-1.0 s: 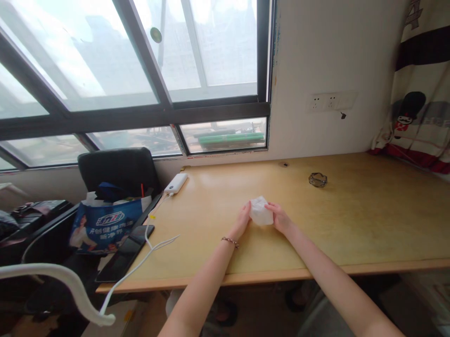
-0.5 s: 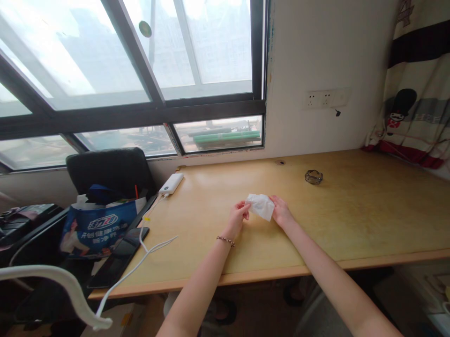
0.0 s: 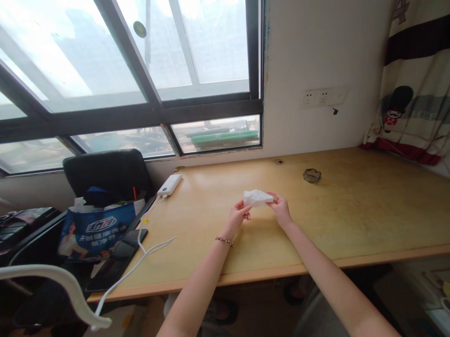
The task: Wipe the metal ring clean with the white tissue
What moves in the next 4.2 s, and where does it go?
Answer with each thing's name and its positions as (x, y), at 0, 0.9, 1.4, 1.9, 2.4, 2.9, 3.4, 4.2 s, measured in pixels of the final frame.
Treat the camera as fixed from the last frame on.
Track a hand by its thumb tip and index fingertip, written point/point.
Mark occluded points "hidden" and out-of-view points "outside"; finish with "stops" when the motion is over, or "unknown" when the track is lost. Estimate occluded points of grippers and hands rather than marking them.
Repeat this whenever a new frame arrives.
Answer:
right hand: (266, 202)/(267, 194) (265, 201)/(263, 199) (266, 200)/(265, 198) (267, 199)/(264, 197) (268, 199)/(269, 199) (268, 198)/(270, 197) (271, 196)/(272, 186) (271, 196)/(264, 188)

